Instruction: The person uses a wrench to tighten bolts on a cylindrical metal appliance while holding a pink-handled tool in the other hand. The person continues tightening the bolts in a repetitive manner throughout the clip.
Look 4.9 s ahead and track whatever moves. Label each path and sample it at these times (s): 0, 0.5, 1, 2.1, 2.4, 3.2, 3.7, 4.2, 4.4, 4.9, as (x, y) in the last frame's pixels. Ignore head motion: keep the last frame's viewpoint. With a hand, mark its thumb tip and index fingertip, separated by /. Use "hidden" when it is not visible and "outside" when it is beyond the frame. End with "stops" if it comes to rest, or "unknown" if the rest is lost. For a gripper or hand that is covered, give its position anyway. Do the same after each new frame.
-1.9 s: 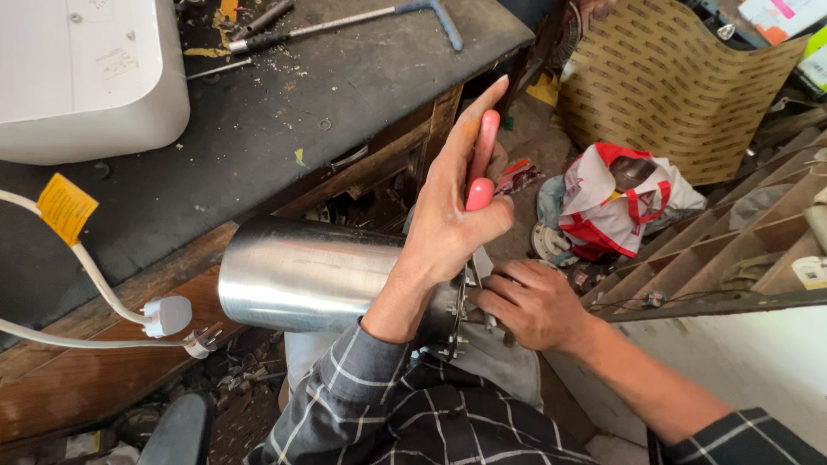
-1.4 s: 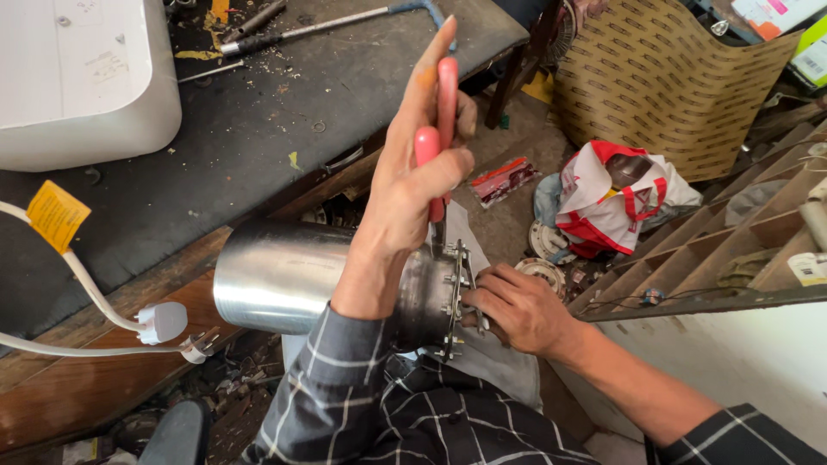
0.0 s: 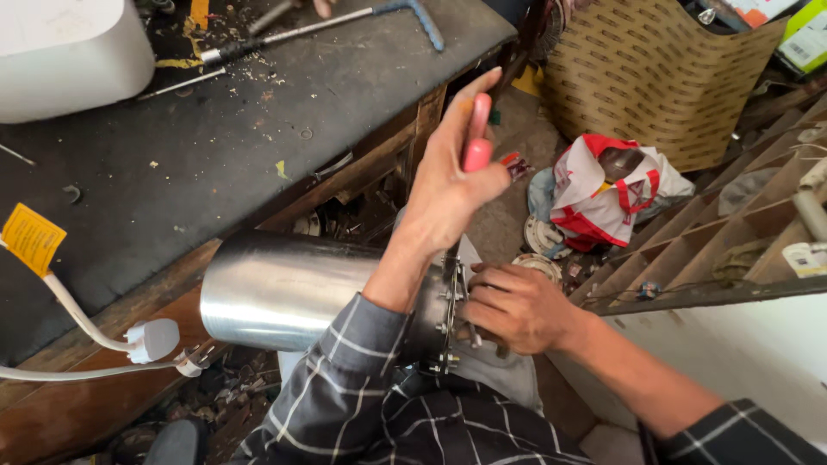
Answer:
pink-handled pliers: (474, 160) (472, 170) (480, 169) (474, 178) (477, 179) (489, 169) (469, 185) (475, 183) (466, 178) (369, 170)
small silver wrench: (472, 331) (498, 292) (490, 293) (490, 303) (491, 304) (489, 321) (493, 299) (521, 309) (511, 307) (497, 272)
cylindrical steel tank with bolted flange: (323, 294) (325, 292) (329, 289) (330, 292) (330, 292) (328, 296) (330, 305) (331, 306) (322, 311) (330, 312)
left hand: (497, 176)/(498, 78) (493, 186)/(487, 73) (503, 188)/(501, 63) (501, 170)/(505, 83) (503, 149)/(496, 82) (518, 163)/(525, 98) (494, 161)/(497, 95) (501, 167)/(500, 85) (493, 164)/(493, 69) (376, 155)/(333, 44)
right hand: (470, 329)/(468, 306) (497, 291)/(489, 278) (483, 294)/(476, 281) (482, 305)/(477, 292) (479, 308)/(478, 293) (484, 324)/(474, 299) (479, 304)/(480, 288) (502, 307)/(506, 300) (482, 315)/(485, 308) (488, 315)/(485, 296)

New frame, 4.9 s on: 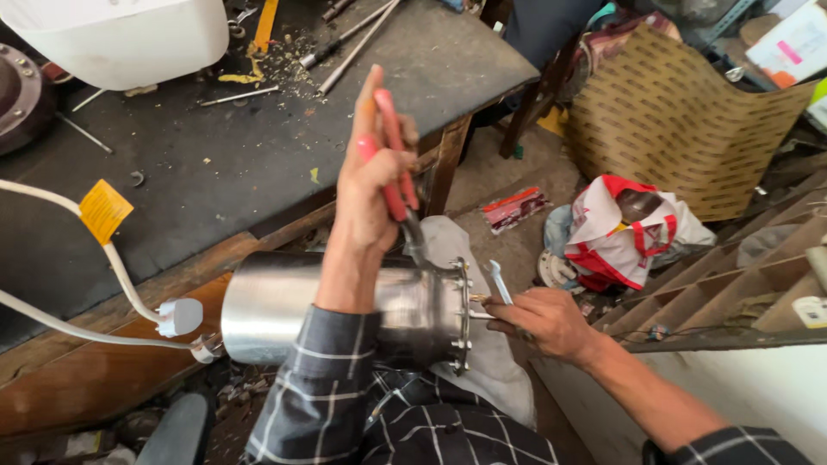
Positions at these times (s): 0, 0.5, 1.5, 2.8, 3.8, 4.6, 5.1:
pink-handled pliers: (395, 181) (473, 195) (496, 185) (503, 187) (527, 205) (468, 193) (416, 185)
small silver wrench: (503, 289) (505, 320) (515, 320) (513, 339) (517, 345) (513, 285) (512, 323)
cylindrical steel tank with bolted flange: (342, 311) (341, 326) (353, 317) (355, 316) (360, 318) (355, 281) (343, 306)
left hand: (403, 168)/(375, 72) (494, 198)/(468, 98) (519, 193)/(506, 106) (526, 200)/(515, 113) (553, 219)/(548, 125) (489, 212)/(470, 102) (424, 186)/(375, 87)
right hand: (491, 330)/(490, 311) (500, 362)/(495, 340) (512, 360)/(525, 346) (487, 340)/(501, 327) (497, 348)/(497, 318) (513, 298)/(515, 289) (515, 314)/(492, 295)

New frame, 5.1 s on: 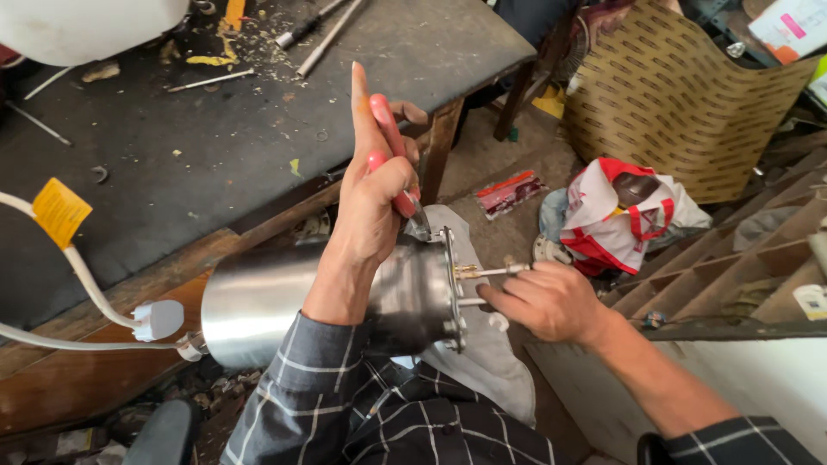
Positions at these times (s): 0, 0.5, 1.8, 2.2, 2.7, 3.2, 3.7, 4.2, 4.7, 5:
pink-handled pliers: (398, 174) (400, 191) (457, 182) (463, 197) (467, 189) (471, 192) (483, 211) (488, 213) (417, 163) (466, 71)
small silver wrench: (504, 314) (499, 334) (500, 348) (538, 290) (511, 293) (489, 292) (482, 306) (511, 314) (489, 301) (487, 314)
cylindrical steel tank with bolted flange: (329, 302) (326, 292) (334, 291) (333, 288) (334, 284) (335, 288) (336, 291) (326, 294) (327, 284) (332, 302)
left hand: (405, 176)/(350, 69) (404, 198)/(354, 95) (473, 206)/(455, 77) (479, 204)/(464, 88) (482, 197)/(469, 76) (486, 205)/(470, 74) (495, 226)/(511, 106) (502, 227)/(506, 107) (461, 177)/(426, 31) (484, 76)/outside
right hand: (507, 304)/(483, 286) (492, 325)/(471, 305) (492, 337)/(473, 316) (510, 290)/(517, 272) (486, 296)/(487, 275) (478, 303)/(479, 278) (485, 316)/(476, 292) (485, 314)/(481, 293) (485, 307)/(481, 289) (484, 317)/(480, 299)

